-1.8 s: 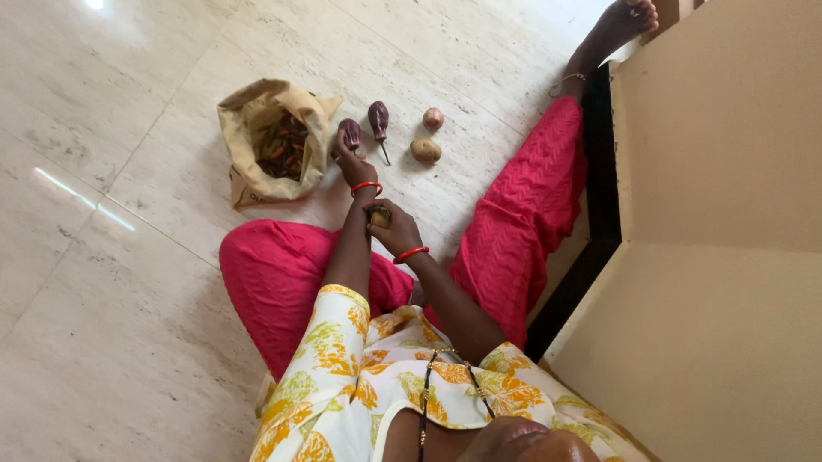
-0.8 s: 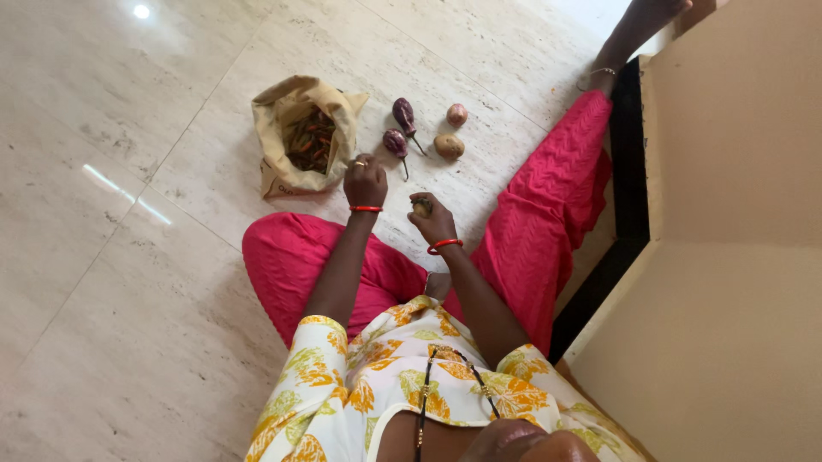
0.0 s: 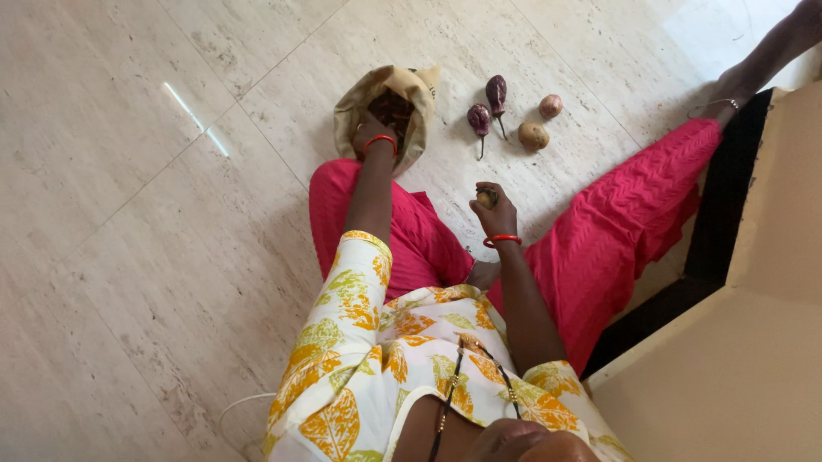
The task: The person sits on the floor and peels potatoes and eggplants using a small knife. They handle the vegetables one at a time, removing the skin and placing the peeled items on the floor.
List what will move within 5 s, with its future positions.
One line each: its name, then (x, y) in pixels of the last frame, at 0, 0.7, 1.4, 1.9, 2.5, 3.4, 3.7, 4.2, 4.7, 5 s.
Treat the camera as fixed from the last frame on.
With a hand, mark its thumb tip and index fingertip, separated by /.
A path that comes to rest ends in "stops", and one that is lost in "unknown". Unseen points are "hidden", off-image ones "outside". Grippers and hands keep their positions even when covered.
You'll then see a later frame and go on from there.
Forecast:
oblong yellow potato: (484, 199) (485, 202) (492, 200) (481, 200) (462, 179) (465, 184) (464, 184) (462, 183) (458, 173) (478, 178)
small dark flat scraper: (489, 194) (490, 197) (484, 202) hidden hidden (470, 187) (471, 185) (472, 183) (473, 180) (490, 177)
left hand: (388, 126)/(377, 109) (402, 75)/(389, 71) (465, 160)/(463, 137) (484, 214)/(483, 188) (465, 175)/(464, 167) (459, 178)/(461, 159) (461, 173)/(466, 162) (459, 181)/(464, 163) (445, 166)/(465, 162) (467, 172)/(471, 171)
right hand: (471, 202)/(479, 187) (473, 203)/(481, 189) (502, 176)/(484, 192) (495, 178)/(485, 198) (471, 179)/(472, 163) (456, 196)/(468, 165) (455, 197)/(456, 169) (456, 193)/(460, 173) (463, 182)/(471, 158) (491, 167)/(493, 156)

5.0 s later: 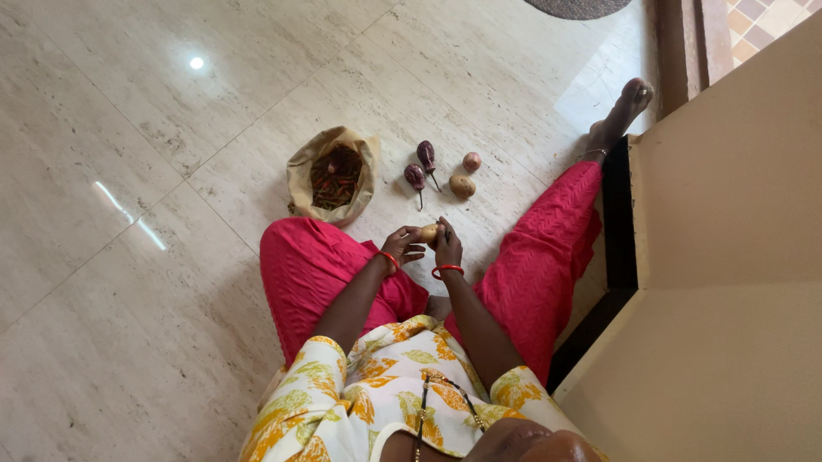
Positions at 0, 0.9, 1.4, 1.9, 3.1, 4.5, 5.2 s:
oblong yellow potato: (429, 234) (412, 230) (415, 239) (400, 229) (404, 233) (414, 227) (414, 232)
small dark flat scraper: (439, 232) (419, 230) hidden hidden hidden hidden (423, 231)
left hand: (419, 228)/(422, 228) (404, 217)/(411, 213) (411, 224)/(415, 222) (394, 217)/(402, 212) (401, 219)/(405, 217) (415, 223)/(418, 219) (409, 222)/(415, 219)
right hand: (440, 223)/(440, 214) (423, 237)/(420, 219) (426, 239)/(418, 220) (421, 245)/(410, 225) (412, 242)/(409, 221) (418, 237)/(416, 220) (425, 234)/(424, 220)

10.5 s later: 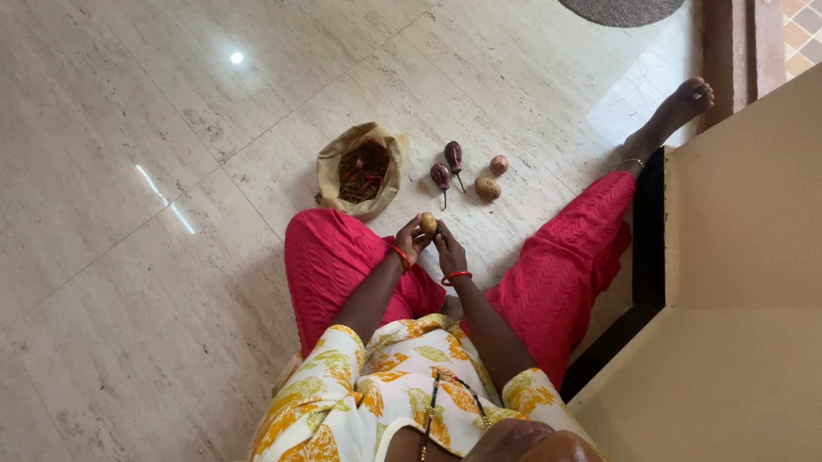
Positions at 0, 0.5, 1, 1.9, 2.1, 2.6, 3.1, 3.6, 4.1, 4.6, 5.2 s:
oblong yellow potato: (428, 223) (428, 225) (429, 226) (430, 228) (430, 229) (432, 229) (433, 233) stops
small dark flat scraper: (437, 231) (437, 236) (437, 241) hidden hidden hidden hidden (439, 235) (445, 238) (451, 240) hidden
left hand: (419, 209)/(429, 214) (429, 219)/(432, 221) (420, 213)/(430, 216) (425, 216)/(432, 215) (424, 217)/(430, 215) (427, 218)/(430, 218) (431, 220)/(437, 227) (429, 222)/(436, 221) (431, 221)/(441, 237) (437, 228)/(438, 230) (434, 223)/(434, 222)
right hand: (438, 234)/(440, 219) (441, 236)/(440, 216) (439, 235)/(439, 226) (432, 238)/(430, 219) (436, 236)/(435, 217) (438, 237)/(441, 221) (430, 242)/(434, 221) (425, 247)/(435, 224) (430, 237)/(444, 234) (452, 227)/(451, 229) (435, 235)/(436, 217)

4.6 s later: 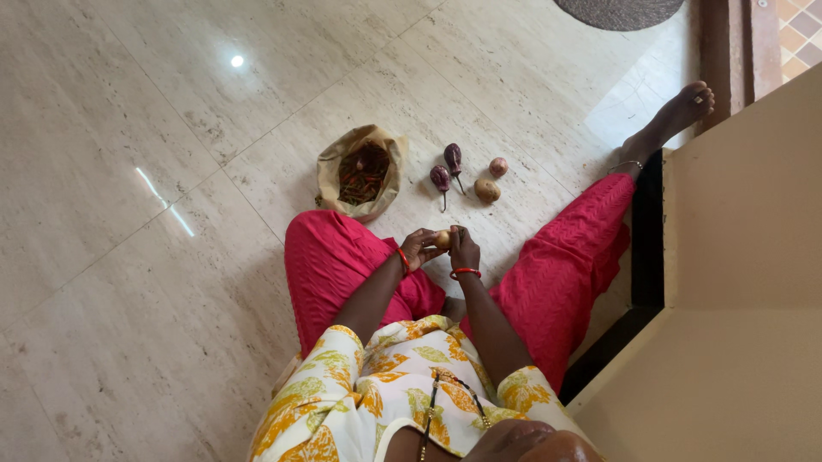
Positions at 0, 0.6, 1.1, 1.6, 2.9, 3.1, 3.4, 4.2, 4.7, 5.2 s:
oblong yellow potato: (441, 240) (437, 236) (433, 232) (426, 229) (432, 230) (431, 230) (436, 233) (434, 230) (429, 227) (434, 232)
left hand: (438, 228)/(439, 229) (435, 223)/(435, 221) (430, 219)/(435, 228) (429, 217)/(431, 217) (430, 219)/(432, 214) (429, 219)/(422, 216) (434, 222)/(428, 222) stops
right hand: (453, 226)/(452, 229) (436, 235)/(437, 216) (444, 229)/(439, 217) (436, 239)/(439, 223) (445, 232)/(441, 222) (442, 236)/(445, 221) (443, 235)/(446, 217) (436, 240)/(438, 219) (434, 240)/(437, 219) (470, 236)/(466, 226)

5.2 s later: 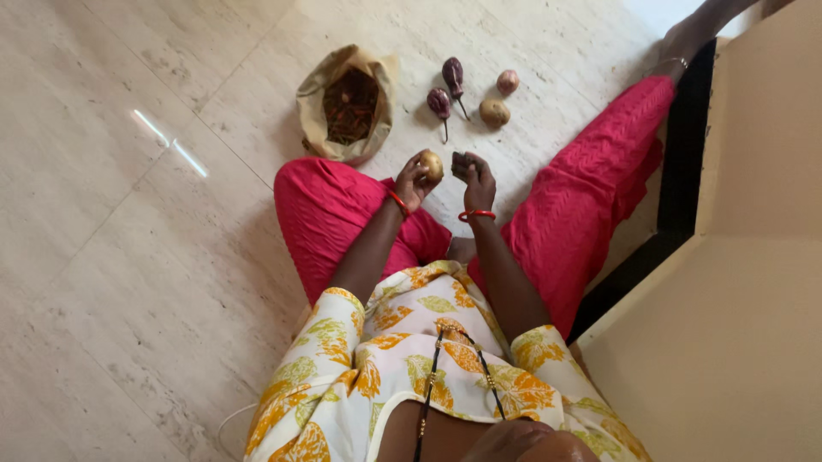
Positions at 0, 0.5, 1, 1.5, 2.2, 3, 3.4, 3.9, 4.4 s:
oblong yellow potato: (430, 166) (455, 163) (520, 138) (517, 138) (510, 135) stops
small dark flat scraper: (461, 166) (467, 171) (525, 151) (504, 161) (500, 171) (472, 195) (466, 198) hidden hidden
dark reddish-purple vegetable: (356, 90) (356, 90) (356, 90) (356, 90) (356, 90) (368, 94) (375, 97) (448, 190) (447, 189)
left hand: (427, 166)/(429, 149) (443, 164)/(448, 149) (484, 127)/(491, 93) (499, 134)/(492, 111) (339, 92)/(336, 84) (347, 82)/(331, 62) (360, 86)/(374, 87) (432, 181)/(438, 182) (436, 176)/(436, 180)
right hand: (471, 166)/(466, 154) (445, 171)/(462, 158) (502, 138)/(523, 142) (499, 145)/(528, 138) (503, 149)/(527, 142) (461, 189)/(470, 175) (461, 182)/(478, 165) (458, 173)/(444, 166) (434, 201)/(443, 173)

